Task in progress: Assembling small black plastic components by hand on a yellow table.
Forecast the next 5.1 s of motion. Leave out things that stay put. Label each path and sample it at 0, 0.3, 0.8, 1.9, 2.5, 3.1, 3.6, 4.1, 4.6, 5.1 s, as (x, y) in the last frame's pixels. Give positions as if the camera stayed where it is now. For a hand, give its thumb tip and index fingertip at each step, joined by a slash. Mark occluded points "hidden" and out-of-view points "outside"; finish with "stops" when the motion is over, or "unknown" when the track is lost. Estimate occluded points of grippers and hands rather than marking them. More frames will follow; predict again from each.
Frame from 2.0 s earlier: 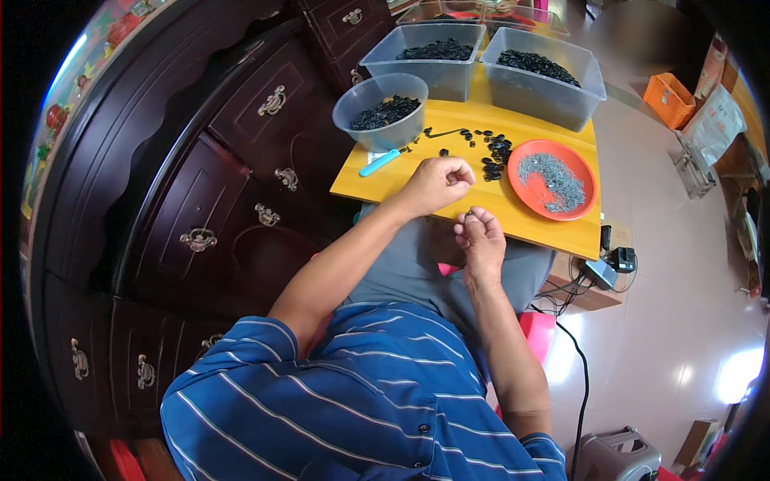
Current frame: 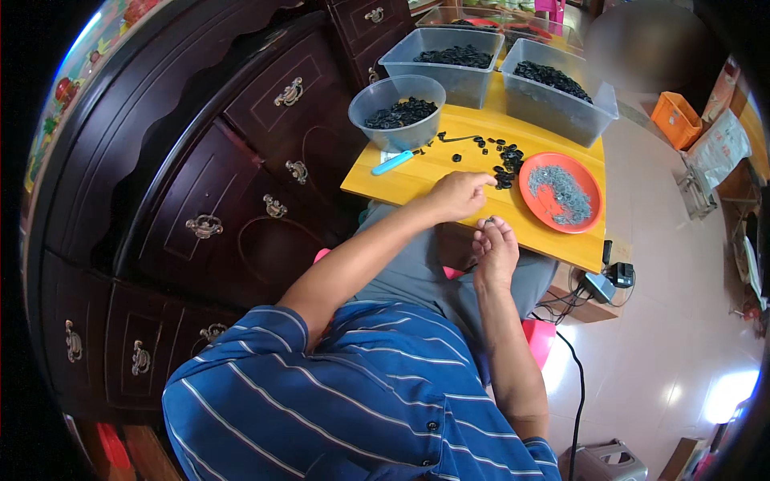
small black plastic base: (490, 221) (497, 219) (496, 219) (485, 219) (485, 219) (477, 222) (472, 221) stops
black oval plastic cap: hidden hidden (497, 199) (473, 209) (466, 202) (464, 208) (465, 214) (463, 218) (468, 221) (469, 223)
left hand: (482, 197)/(493, 182) (499, 198)/(506, 184) (499, 202)/(498, 195) (471, 214)/(478, 204) (467, 206)/(471, 200) (464, 215)/(470, 203) (462, 222)/(468, 210) (459, 225)/(469, 214) (468, 230)/(473, 208) (467, 228)/(471, 216)
right hand: (488, 223)/(492, 218) (498, 222)/(502, 218) (495, 222)/(499, 218) (487, 222)/(490, 217) (486, 222)/(489, 217) (478, 222)/(481, 217) (476, 223)/(478, 218) (471, 222)/(467, 219) (479, 222)/(474, 221) (481, 224)/(477, 225)

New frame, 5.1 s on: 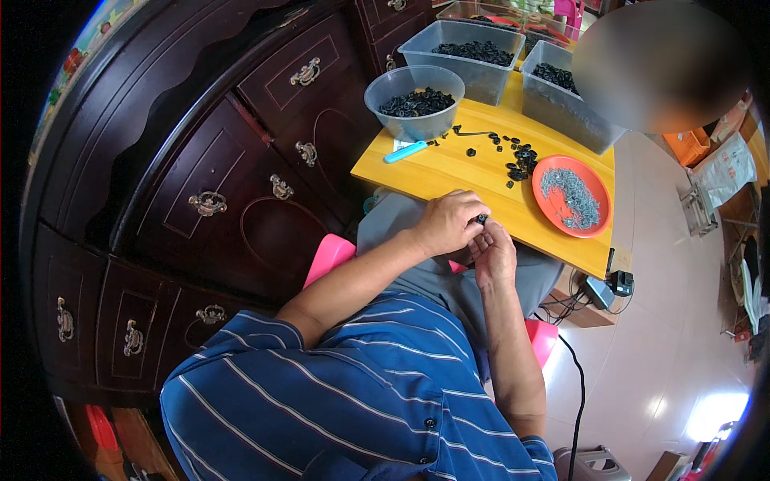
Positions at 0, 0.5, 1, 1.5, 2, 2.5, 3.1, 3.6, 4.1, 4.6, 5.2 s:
small black plastic base: (481, 220) (482, 220) (484, 218) (470, 171) (469, 156) stops
black oval plastic cap: (481, 219) (482, 219) (484, 217) (470, 170) (469, 156) stops
left hand: (478, 224)/(484, 212) (480, 222)/(484, 214) (483, 222)/(487, 212) (469, 177)/(469, 168) (508, 192)/(508, 181) (502, 195)/(499, 195) (515, 205)/(514, 206) (555, 211)/(554, 208) (551, 201)/(548, 202) (557, 209)/(557, 207) (557, 207)/(553, 202)

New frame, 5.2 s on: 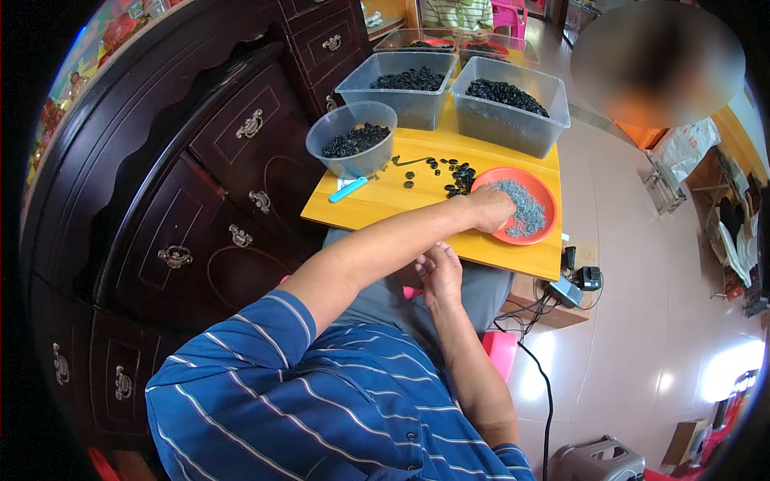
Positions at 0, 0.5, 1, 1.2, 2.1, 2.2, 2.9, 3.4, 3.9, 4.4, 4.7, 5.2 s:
left hand: (502, 219)/(497, 215) (504, 211)/(505, 207) (422, 229)/(426, 221) (415, 233)/(422, 221) (411, 239)/(420, 225) (412, 239)/(420, 226) (415, 237)/(419, 223) (415, 240)/(422, 226) (415, 237)/(421, 222) (410, 241)/(429, 225) (412, 242)/(427, 227) (414, 237)/(420, 233)
right hand: (431, 243)/(432, 241) (432, 243)/(433, 242) (432, 241)/(430, 239) (429, 240)/(423, 242) stops

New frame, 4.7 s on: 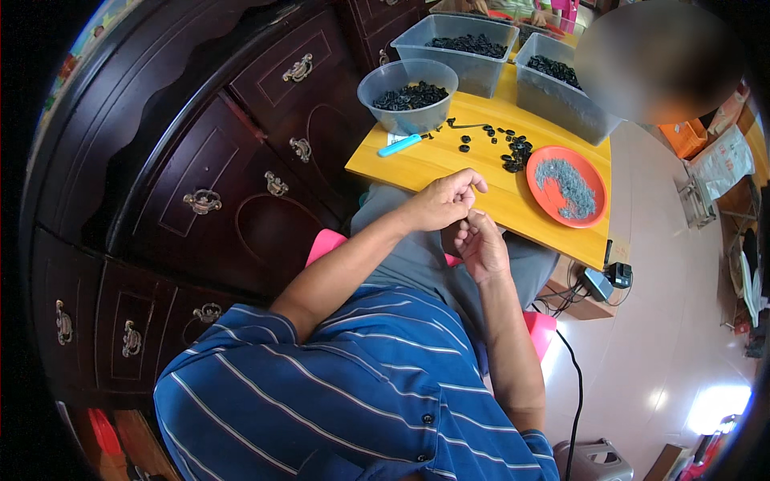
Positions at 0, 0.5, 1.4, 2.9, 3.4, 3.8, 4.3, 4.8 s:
left hand: (467, 208)/(485, 194) (470, 202)/(476, 199) (468, 199)/(470, 202) (466, 203)/(465, 202) (466, 202)/(466, 202) (470, 208)/(469, 205) (490, 175)/(495, 163) (496, 165)/(499, 158)
right hand: (475, 211)/(470, 216) (478, 209)/(473, 213) (478, 211)/(477, 204) (476, 211)/(476, 208) (477, 210)/(476, 209) (478, 212)/(477, 211) (489, 211)/(489, 210) (487, 212)/(488, 210)

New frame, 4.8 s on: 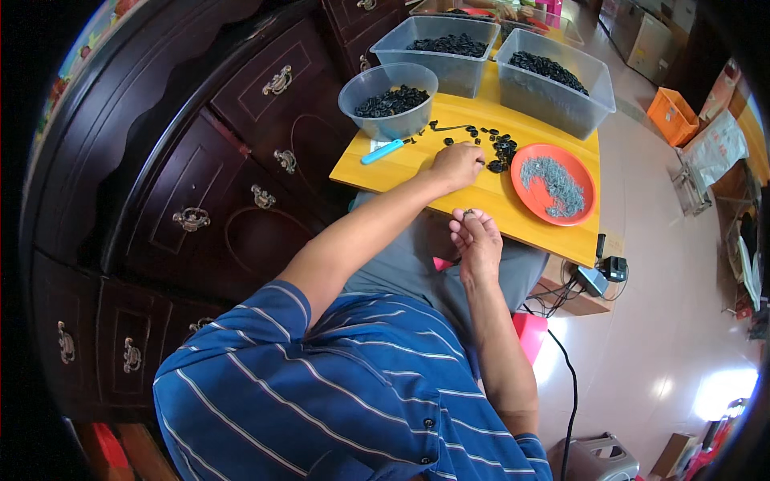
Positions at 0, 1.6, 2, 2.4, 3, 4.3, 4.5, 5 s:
small black plastic base: (468, 213) (460, 213) (462, 213) (464, 213) (462, 213) (454, 215) stops
black oval plastic cap: (480, 162) (448, 204) (439, 200) (438, 193) hidden (444, 209) stops
left hand: (479, 165)/(482, 159) (446, 213)/(453, 200) (438, 204)/(447, 199) (439, 197)/(444, 192) (438, 197)/(443, 191) (443, 218)/(453, 205) stops
right hand: (471, 214)/(472, 213) (465, 214)/(465, 213) (466, 213)/(466, 212) (468, 214)/(467, 212) (465, 214)/(465, 213) (459, 215)/(458, 213) stops

